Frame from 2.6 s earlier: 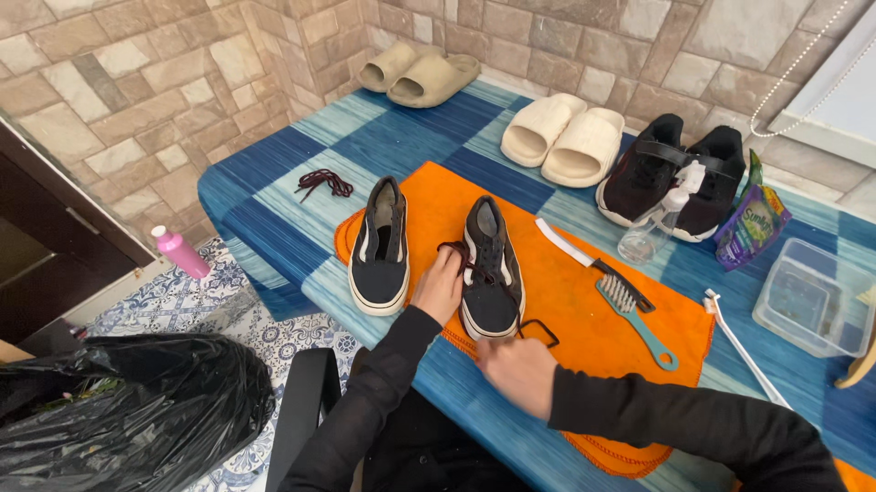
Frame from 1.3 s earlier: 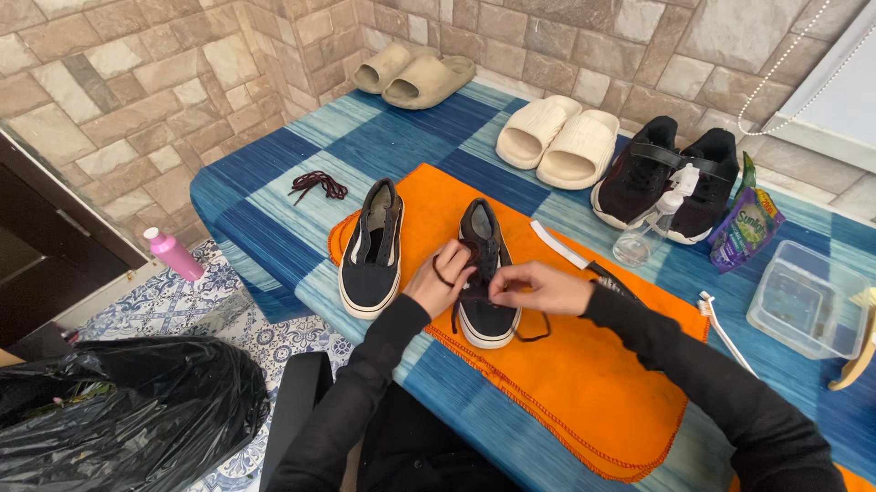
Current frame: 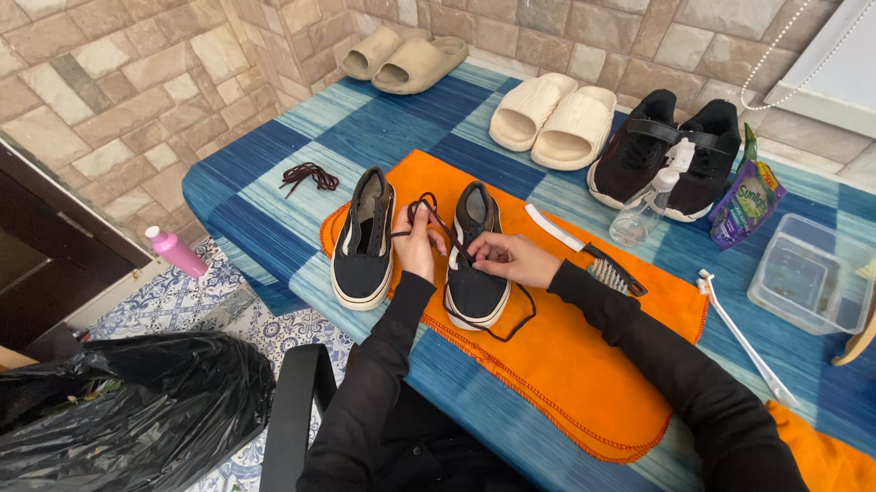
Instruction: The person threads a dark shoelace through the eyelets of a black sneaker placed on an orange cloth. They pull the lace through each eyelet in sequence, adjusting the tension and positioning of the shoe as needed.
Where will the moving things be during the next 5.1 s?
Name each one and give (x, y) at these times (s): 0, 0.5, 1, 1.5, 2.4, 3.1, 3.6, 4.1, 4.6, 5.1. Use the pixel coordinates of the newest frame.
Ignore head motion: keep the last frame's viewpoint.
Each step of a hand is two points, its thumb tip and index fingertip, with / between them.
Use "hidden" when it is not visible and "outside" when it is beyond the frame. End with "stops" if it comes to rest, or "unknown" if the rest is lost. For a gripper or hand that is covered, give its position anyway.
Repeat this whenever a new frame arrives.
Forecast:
dark shoelace: (458, 253) (472, 256) (475, 252) (453, 244) (476, 250) (466, 251) (468, 252) (468, 262) (471, 268) (471, 259)
left hand: (421, 209)/(431, 214) (460, 228)/(466, 245) (463, 229)/(468, 252) (425, 220)/(419, 215) (492, 262)/(467, 266) (485, 244)/(475, 270) (464, 228)/(475, 224) (464, 252)/(453, 265) (468, 292)/(458, 300) (478, 266)/(468, 262)
right hand: (477, 266)/(470, 255) (483, 261)/(482, 258) (499, 220)/(496, 218) (473, 269)/(469, 258) (484, 245)/(475, 248) (479, 270)/(475, 257) (477, 273)/(477, 260) (507, 300)/(519, 295) (515, 292)/(518, 301) (485, 272)/(484, 264)

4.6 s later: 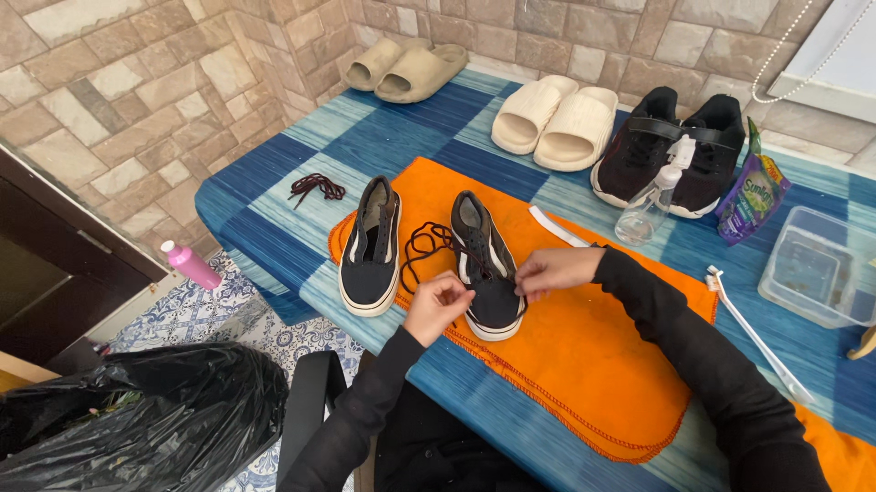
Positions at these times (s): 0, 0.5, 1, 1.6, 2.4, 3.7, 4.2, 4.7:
left hand: (474, 295)/(465, 303) (483, 269)/(474, 265) (484, 267)/(476, 268) (488, 263)/(480, 268) (480, 260)/(475, 262) (463, 246)/(468, 255) (479, 267)/(477, 268) (478, 263)/(477, 264)
right hand: (521, 294)/(524, 302) (490, 275)/(490, 266) (488, 268)/(489, 268) (496, 252)/(493, 244) (489, 274)/(490, 272) (486, 275)/(487, 272) (496, 247)/(498, 252) (491, 270)/(492, 269)

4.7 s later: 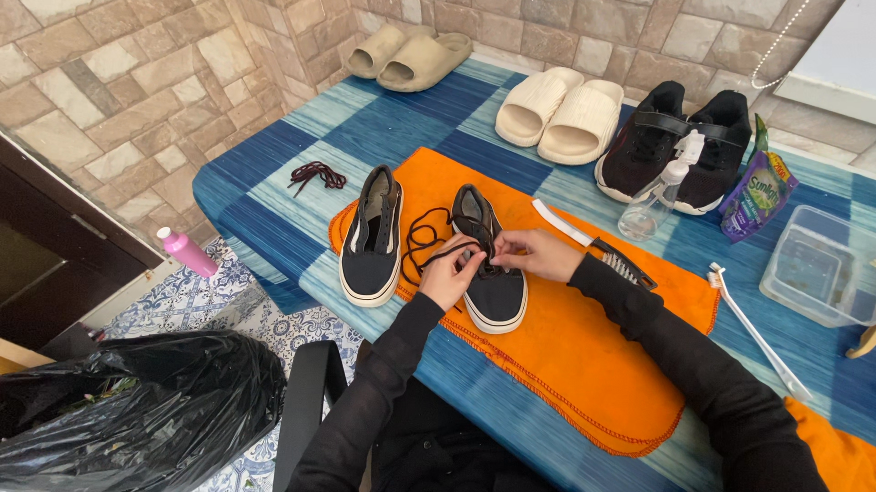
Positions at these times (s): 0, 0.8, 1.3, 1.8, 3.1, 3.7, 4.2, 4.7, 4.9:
left hand: (482, 255)/(481, 256) (477, 257)/(479, 252) (473, 272)/(475, 269) (470, 276)/(472, 272) (475, 283)/(475, 279) (460, 275)/(469, 272) (465, 277)/(488, 252) (471, 285)/(490, 255) (469, 281)/(478, 267)

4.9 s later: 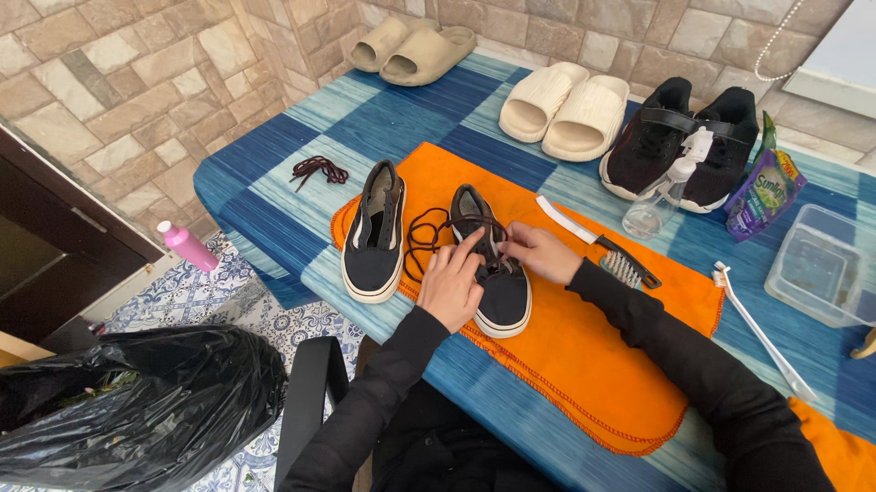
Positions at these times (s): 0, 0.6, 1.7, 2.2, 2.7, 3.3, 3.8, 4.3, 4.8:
left hand: (474, 279)/(483, 264) (490, 267)/(486, 269) (468, 272)/(478, 267) (476, 283)/(486, 266) (479, 279)/(479, 276) (476, 277)/(466, 280) stops
right hand: (504, 244)/(504, 250) (498, 283)/(503, 268) (488, 282)/(496, 279) (492, 279)/(493, 280) (486, 277)/(488, 276) (484, 262)/(486, 275) (477, 266)/(470, 268) (479, 268)/(475, 270) (496, 266)/(504, 265)

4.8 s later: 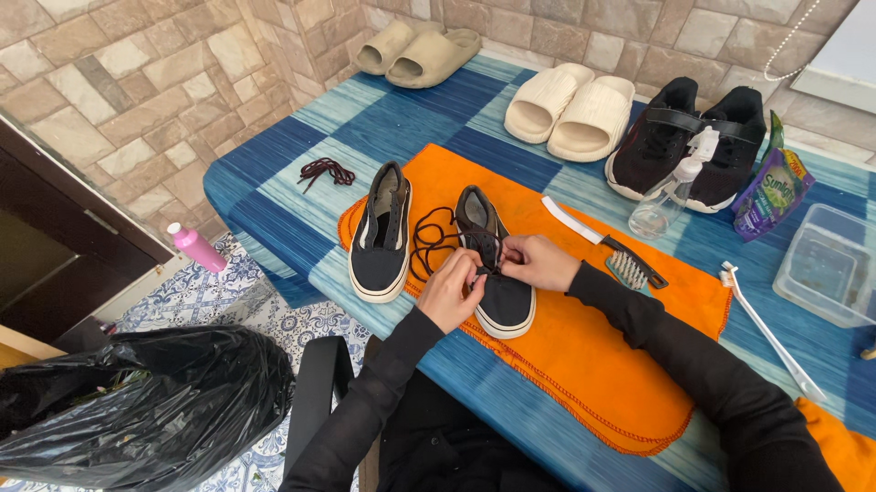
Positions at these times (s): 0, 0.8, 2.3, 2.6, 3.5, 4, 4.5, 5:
dark shoelace: (483, 257) (484, 251) (467, 236) (466, 235) (468, 236) (468, 238) (474, 223) (488, 210)
left hand: (484, 274)/(469, 285) (483, 283)/(488, 248) (507, 299)/(464, 234) (505, 298)/(465, 229) (503, 295)/(465, 238) (483, 245)/(475, 211) (480, 228)/(486, 224) (467, 211)/(474, 217)
right hand: (503, 268)/(510, 266) (497, 264)/(496, 259) (491, 252)/(496, 232) (488, 240)/(497, 225) (488, 206)/(485, 216) (482, 235)/(480, 210) (518, 212)/(500, 200) (538, 194)/(520, 193)

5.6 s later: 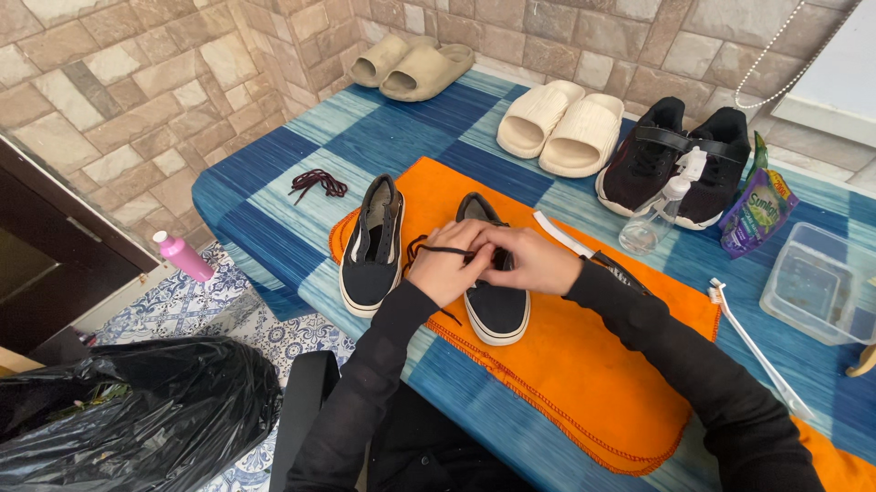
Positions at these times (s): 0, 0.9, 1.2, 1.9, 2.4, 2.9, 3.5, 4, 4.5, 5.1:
dark shoelace: (463, 253) (488, 269) (504, 271) (503, 274) (518, 288) (528, 279) (521, 277) stops
left hand: (488, 249)/(494, 230) (391, 248)/(381, 272) (428, 263)/(420, 259) (462, 287)/(456, 290) (501, 267)/(500, 266) (512, 267)/(503, 271) (503, 263)/(505, 261) (499, 262)/(503, 259) (501, 265)/(501, 267) (497, 271)/(504, 269)
right hand: (480, 273)/(467, 251) (620, 218)/(636, 251) (597, 280)/(616, 292) (520, 258)/(522, 252) (569, 300)/(548, 268) (537, 282)/(533, 275) (527, 244)/(516, 238) (504, 253)/(502, 258) (524, 274)/(523, 267) (522, 277)/(525, 263)

